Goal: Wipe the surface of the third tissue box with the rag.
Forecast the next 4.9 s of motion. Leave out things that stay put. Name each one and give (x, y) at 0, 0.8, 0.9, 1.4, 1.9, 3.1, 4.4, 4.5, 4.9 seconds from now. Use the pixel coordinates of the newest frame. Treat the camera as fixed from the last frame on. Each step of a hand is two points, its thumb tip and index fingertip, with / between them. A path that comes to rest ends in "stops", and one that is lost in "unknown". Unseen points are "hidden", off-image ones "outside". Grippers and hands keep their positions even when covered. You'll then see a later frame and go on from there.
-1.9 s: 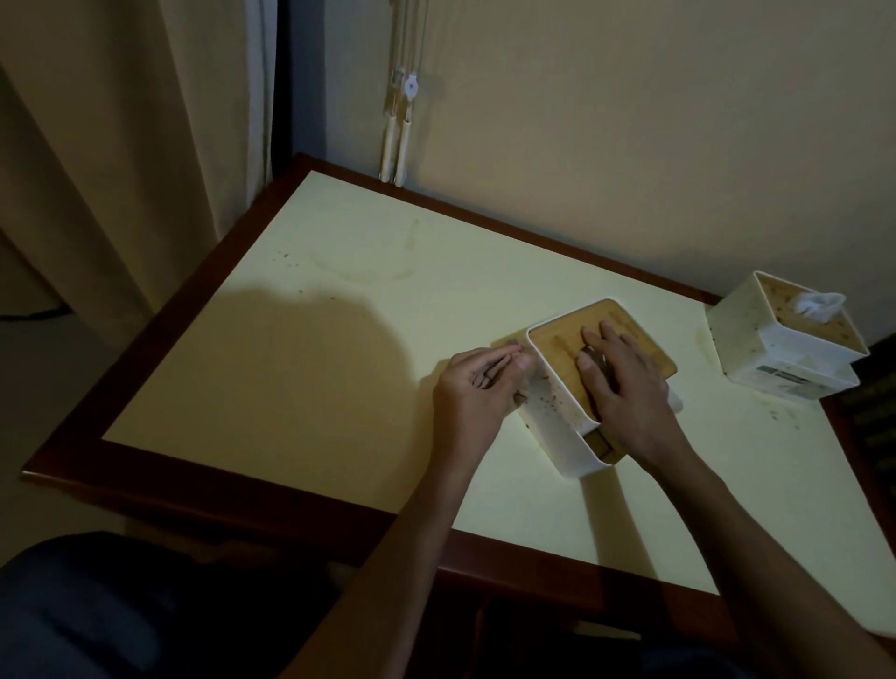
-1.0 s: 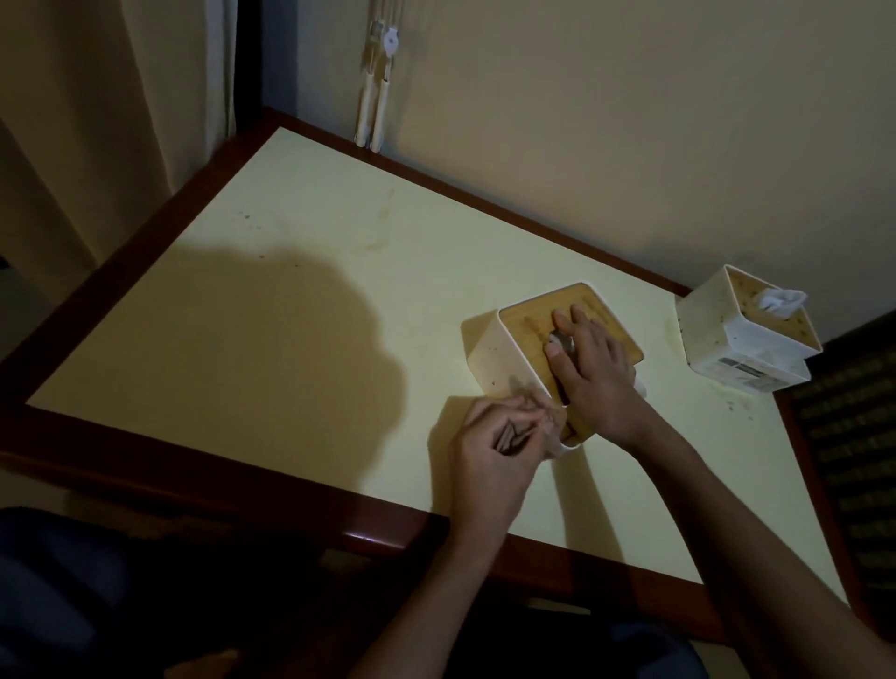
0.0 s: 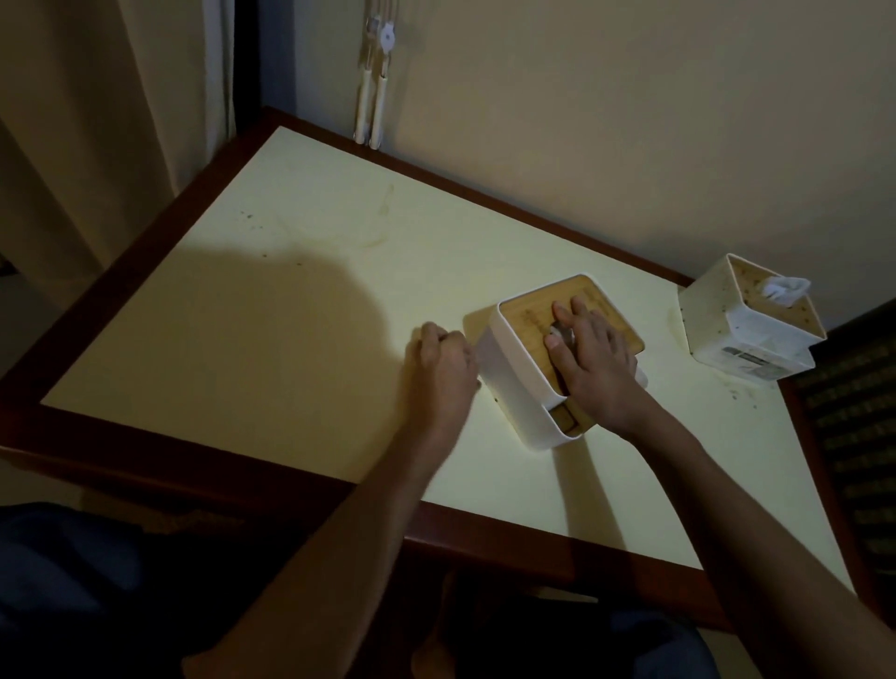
crumpled brown rag: (465, 356) (509, 428) (516, 445) (439, 380) (394, 350) (494, 318) (533, 421) (514, 381) (502, 334)
left hand: (469, 358)/(471, 358) (496, 479)/(504, 460) (503, 490)/(515, 474) (431, 399)/(449, 366) (407, 351)/(412, 332) (510, 324)/(503, 291) (532, 420)/(534, 433) (510, 383)/(514, 399) (502, 336)/(497, 350)
right hand: (550, 333)/(554, 299) (547, 331)/(554, 301) (549, 331)/(554, 301) (548, 344)/(552, 305) (529, 315)/(559, 294) (581, 350)/(582, 304) stops

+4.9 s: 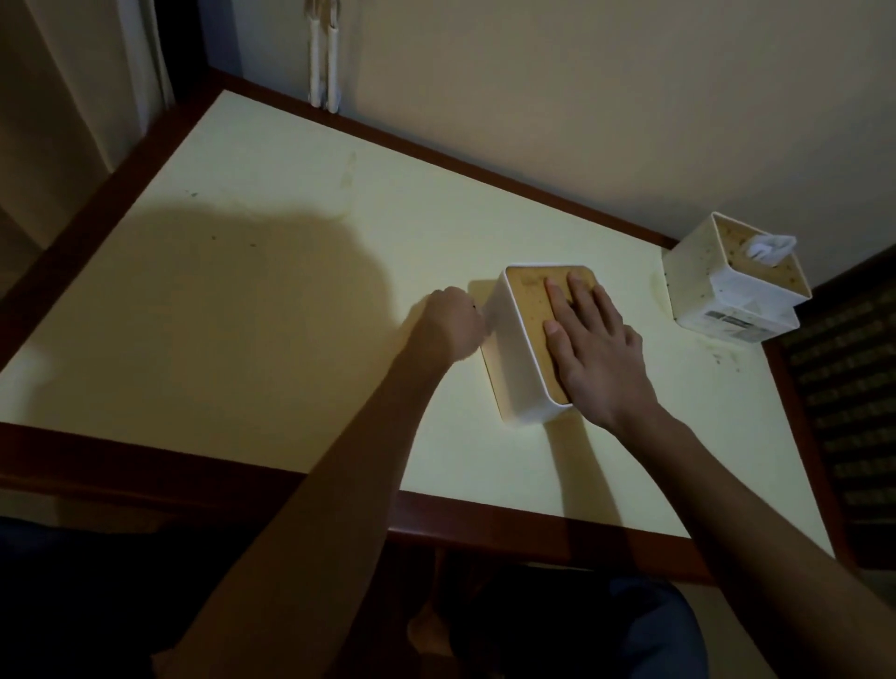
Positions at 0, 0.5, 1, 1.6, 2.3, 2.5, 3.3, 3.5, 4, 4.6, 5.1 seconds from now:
white tissue box with wooden lid: (543, 340) (541, 343) (523, 344) (527, 363) (526, 350) (526, 347) (528, 345) (524, 347) (527, 345) (523, 344) (533, 345)
crumpled brown rag: (476, 311) (475, 401) (411, 373) (375, 399) (435, 354) (463, 305) (458, 302) (468, 350) (466, 343) (469, 374) (471, 341)
left hand: (475, 313)/(472, 328) (477, 401)/(499, 395) (407, 354)/(425, 327) (366, 379)/(382, 356) (432, 342)/(435, 308) (465, 305)/(467, 276) (450, 307)/(455, 316) (467, 349)/(469, 355) (456, 344)/(458, 355) (462, 379)/(473, 378) (471, 343)/(461, 305)
right hand: (556, 326)/(557, 274) (554, 326)/(556, 276) (529, 311)/(528, 273) (523, 354)/(510, 298) (533, 341)/(533, 280) stops

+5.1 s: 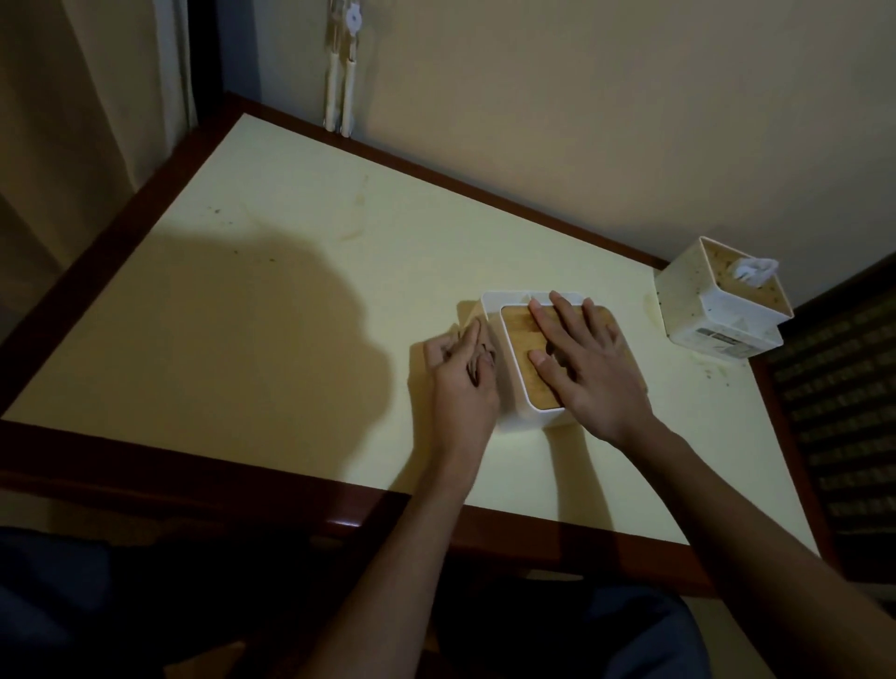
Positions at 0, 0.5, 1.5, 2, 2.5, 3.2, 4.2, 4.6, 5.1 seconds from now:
crumpled brown rag: (482, 353) (434, 394) (379, 378) (368, 376) (418, 360) (462, 359) (452, 332) (476, 408) (461, 355)
left hand: (483, 355)/(473, 319) (437, 392)/(437, 348) (397, 388)/(373, 349) (392, 390)/(381, 358) (442, 370)/(428, 340) (481, 360)/(473, 333) (456, 327)/(458, 325) (489, 404)/(483, 408) (468, 351)/(465, 357)
right hand: (540, 352)/(537, 299) (538, 354)/(534, 299) (536, 318)/(566, 302) (548, 357)/(544, 306) (545, 329)/(547, 291) stops

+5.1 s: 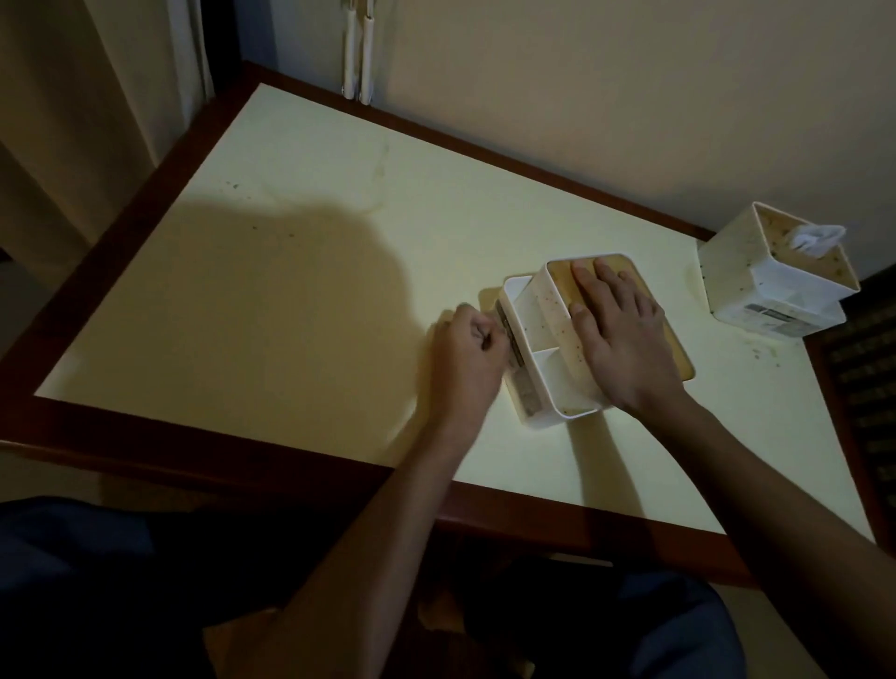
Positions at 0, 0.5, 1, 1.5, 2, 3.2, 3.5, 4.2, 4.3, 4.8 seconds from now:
crumpled brown rag: (487, 333) (503, 392) (517, 297) (535, 283) (530, 299) (546, 314) (532, 283) (525, 277) (528, 281) (529, 320)
left hand: (495, 329)/(491, 335) (520, 390)/(517, 393) (540, 300)/(535, 279) (547, 266)/(531, 267) (532, 307)/(529, 270) (554, 323)/(554, 313) (533, 284)/(538, 280) (537, 275)/(531, 269) (534, 286)/(531, 278) (541, 317)/(527, 295)
right hand: (579, 302)/(580, 261) (581, 302)/(581, 259) (582, 299)/(581, 259) (589, 299)/(581, 261) (584, 299)/(581, 260) (583, 298)/(580, 261) (584, 298)/(582, 260) (597, 298)/(586, 260) (597, 298)/(584, 259) (608, 300)/(586, 264)

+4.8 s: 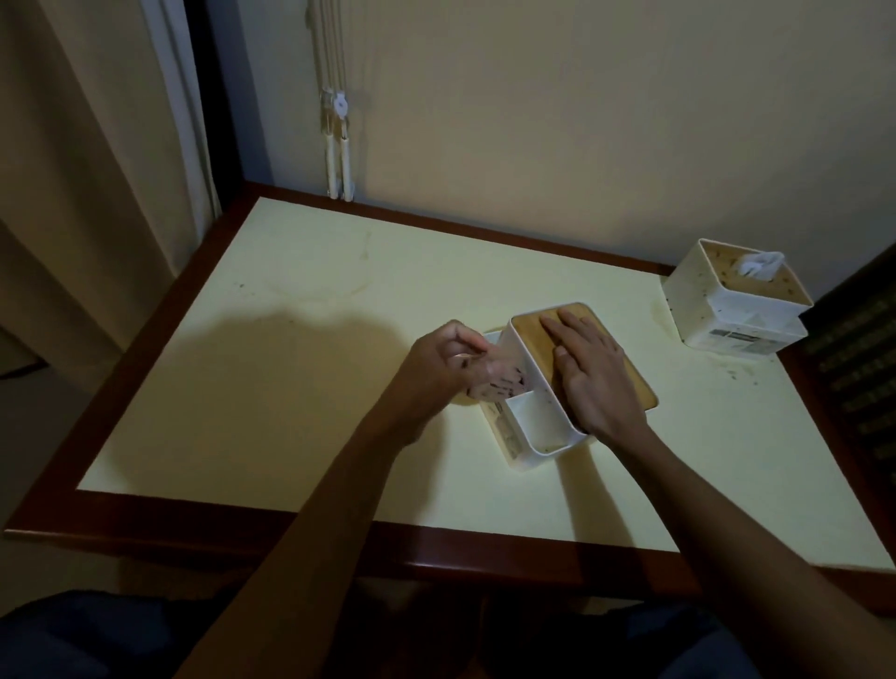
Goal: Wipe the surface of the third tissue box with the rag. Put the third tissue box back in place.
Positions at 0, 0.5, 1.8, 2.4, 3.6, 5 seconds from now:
white tissue box with wooden lid: (560, 384) (557, 388) (557, 381) (554, 390) (584, 383) (570, 330)
crumpled brown rag: (493, 374) (530, 411) (552, 433) (483, 377) (343, 374) (346, 365)
left hand: (504, 369)/(490, 352) (511, 391)/(510, 374) (537, 417)/(541, 415) (445, 376)/(436, 382) (524, 426)/(504, 390) (365, 347)/(358, 329)
right hand: (565, 347)/(545, 316) (592, 332)/(570, 301) (575, 355)/(548, 312) (563, 349)/(545, 312) (624, 449)/(658, 419) (617, 312)/(624, 301)

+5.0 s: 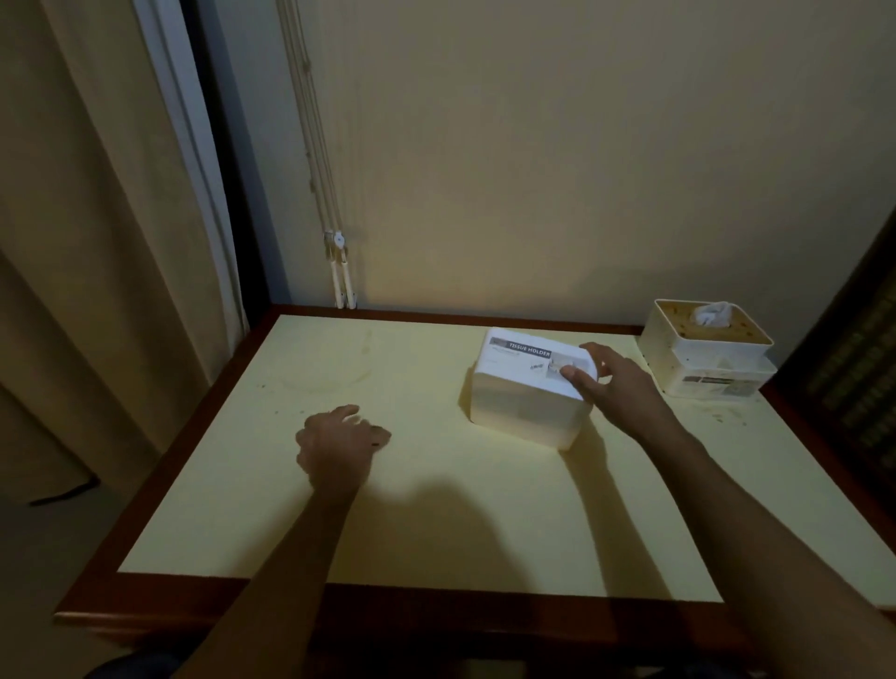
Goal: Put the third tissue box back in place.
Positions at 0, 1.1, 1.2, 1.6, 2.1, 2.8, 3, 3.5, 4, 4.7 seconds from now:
white tissue box with wooden lid: (532, 388) (536, 383) (537, 383) (537, 383) (536, 372) (539, 380) (538, 377) (535, 379) (532, 395) (525, 465)
crumpled brown rag: (343, 440) (469, 384) (482, 375) (493, 380) (568, 386) (560, 439) (577, 449) (428, 404) (387, 431) (387, 431)
left hand: (361, 423)/(356, 409) (459, 389)/(445, 365) (468, 381)/(457, 354) (489, 367)/(467, 353) (563, 394)/(554, 390) (546, 436)/(542, 438) (562, 447)/(560, 443) (409, 399)/(398, 402) (457, 367)/(454, 374) (467, 501)/(462, 490)
right hand: (565, 367)/(575, 358) (572, 352)/(573, 348) (572, 352)/(574, 345) (573, 350)/(578, 338) (567, 353)/(573, 346) (570, 351)/(566, 344) (570, 350)/(567, 343) (569, 349)/(565, 344) (569, 391)/(593, 351) (579, 507)/(598, 471)

